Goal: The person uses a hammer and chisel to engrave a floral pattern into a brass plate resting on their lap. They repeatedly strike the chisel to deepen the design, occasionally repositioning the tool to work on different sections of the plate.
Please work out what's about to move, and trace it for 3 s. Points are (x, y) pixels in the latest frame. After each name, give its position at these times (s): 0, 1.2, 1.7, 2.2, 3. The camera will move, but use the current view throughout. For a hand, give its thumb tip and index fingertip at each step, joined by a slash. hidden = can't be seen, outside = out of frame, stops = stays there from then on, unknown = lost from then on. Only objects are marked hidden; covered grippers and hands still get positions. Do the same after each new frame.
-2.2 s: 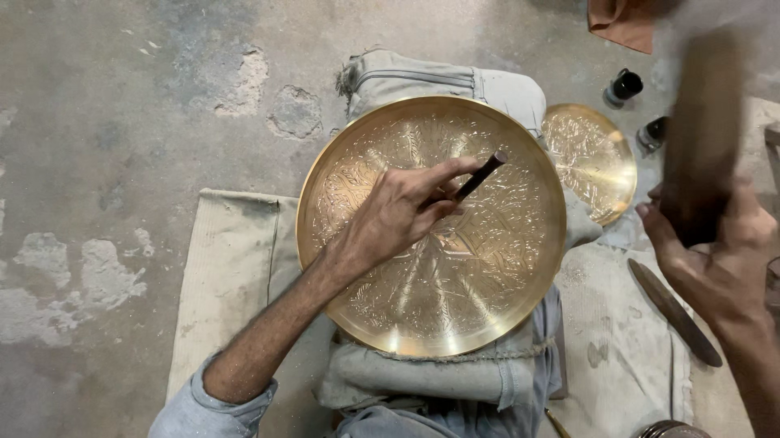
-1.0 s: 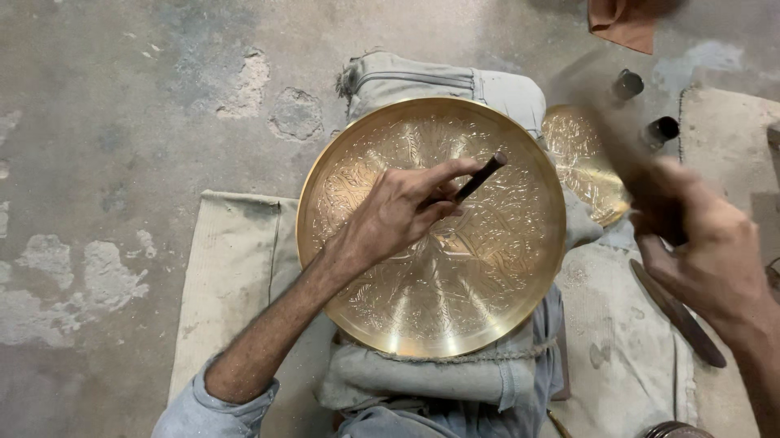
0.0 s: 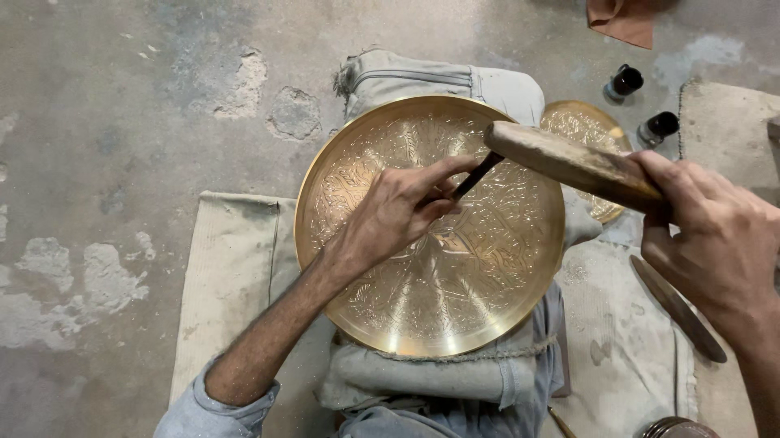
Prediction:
wooden mallet stick: (581, 168) (578, 164) (591, 176) (676, 101) (678, 118)
right hand: (658, 208)/(647, 162) (660, 211)/(648, 151) (656, 227)/(644, 166) (641, 194)/(674, 152) (634, 201)/(656, 145)

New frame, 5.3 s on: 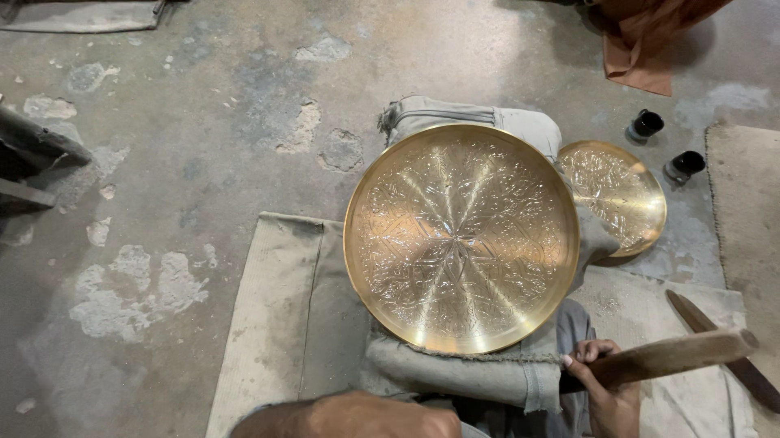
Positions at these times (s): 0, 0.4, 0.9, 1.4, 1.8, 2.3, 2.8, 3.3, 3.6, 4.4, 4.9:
dark metal chisel: hidden (346, 231) (366, 219) (433, 201) (478, 206) (497, 231) (498, 237) stops
wooden mallet stick: (658, 360) (620, 311) (609, 251) (678, 358) (633, 271) (672, 237) (632, 239) (609, 258) (620, 248) (573, 253) (588, 252)
large engraved brass plate: (461, 240) (456, 248) (452, 257) (459, 265) stops
left hand: outside (369, 231)/(368, 216) (384, 215)/(366, 183) (441, 226)/(430, 160) (464, 226)/(487, 188) (471, 241)/(501, 216) (471, 247)/(501, 228) (470, 251)/(501, 231) (468, 251)/(499, 231) stops
right hand: (568, 363)/(589, 356) (572, 334)/(577, 333) (560, 284)/(573, 280) (567, 358)/(595, 348) (591, 345)/(606, 317) (626, 319)/(660, 282) (618, 307)/(661, 264) (625, 312)/(653, 260) (622, 314)/(649, 255) (615, 314)/(640, 254) (617, 315)/(642, 254)

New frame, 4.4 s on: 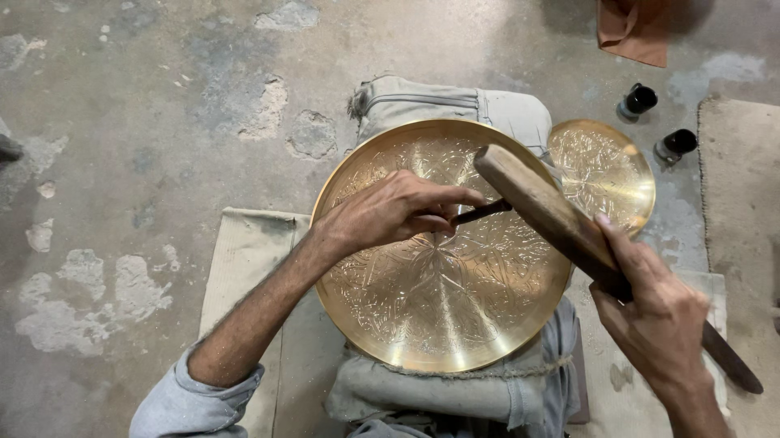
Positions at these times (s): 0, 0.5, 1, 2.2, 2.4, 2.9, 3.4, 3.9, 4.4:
wooden mallet stick: (556, 221) (570, 220) (571, 218) (552, 219) (607, 216) (642, 202) (582, 216) (563, 215) (566, 225)

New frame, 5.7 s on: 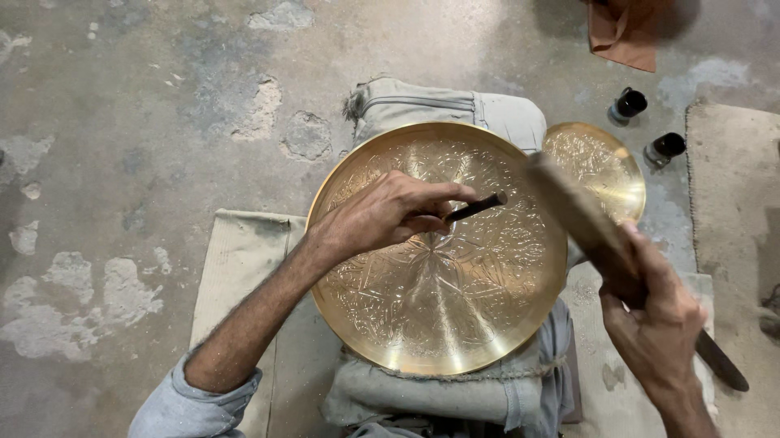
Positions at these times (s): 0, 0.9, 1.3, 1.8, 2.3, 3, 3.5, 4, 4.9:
wooden mallet stick: (591, 231) (577, 226) (625, 224) (600, 227) (593, 230) (604, 229) (575, 230) (578, 236) (614, 236)
right hand: (605, 283)/(630, 233) (610, 278)/(629, 232) (609, 285)/(634, 241) (604, 284)/(636, 235) (609, 278)/(628, 230) (623, 276)/(641, 239) (609, 276)/(628, 246) (616, 275)/(633, 247) (606, 279)/(625, 244)

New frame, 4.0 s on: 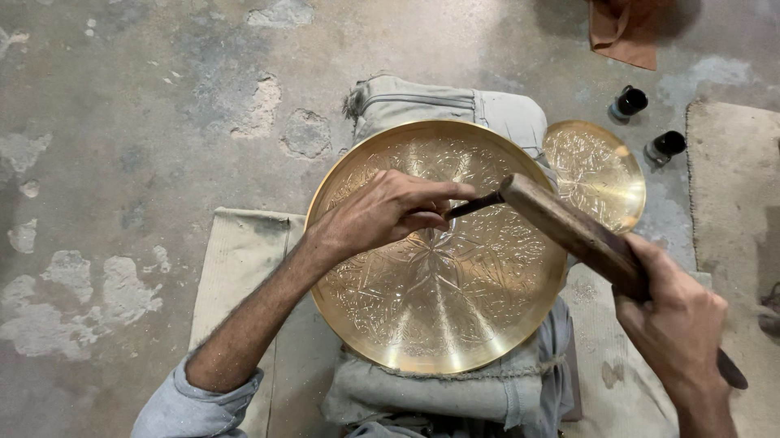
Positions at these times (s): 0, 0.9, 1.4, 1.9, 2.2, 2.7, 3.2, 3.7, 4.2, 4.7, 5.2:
dark metal chisel: (473, 206) (474, 206) (459, 177) (464, 189) (464, 192) (465, 191) (467, 192) stops
wooden mallet stick: (578, 236) (613, 236) (594, 240) (594, 218) (597, 209) (611, 196) (588, 211) (574, 219) (588, 211) (651, 193) (588, 214)
left hand: (443, 225)/(477, 191) (444, 226)/(475, 192) (444, 201)/(466, 166) (439, 211)/(467, 174) (441, 216)/(466, 177) (443, 220)/(467, 179) (443, 217)/(470, 179) stops
right hand: (615, 275)/(632, 247) (604, 279)/(624, 244) (598, 297)/(615, 249) (593, 286)/(628, 235) (595, 275)/(632, 223) (605, 268)/(635, 211) (619, 267)/(635, 202) (610, 272)/(632, 211) (620, 267)/(642, 207) (618, 262)/(662, 205) (617, 265)/(635, 206)

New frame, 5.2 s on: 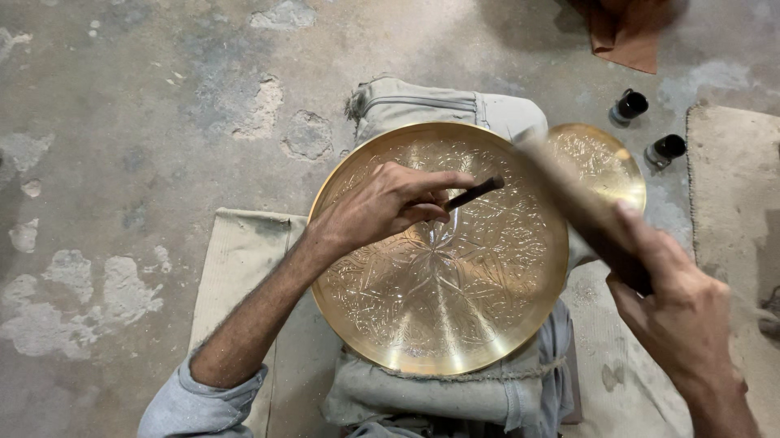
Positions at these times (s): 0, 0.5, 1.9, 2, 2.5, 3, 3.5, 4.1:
wooden mallet stick: (589, 217) (575, 216) (594, 205) (578, 207) (568, 210) (568, 208) (569, 204) (622, 193)
right hand: (617, 267)/(636, 208) (611, 265)/(626, 205) (613, 253)/(631, 197) (617, 251)/(628, 196) (619, 254)/(627, 195) (617, 255)/(629, 199) (620, 250)/(622, 195) (617, 250)/(635, 189)

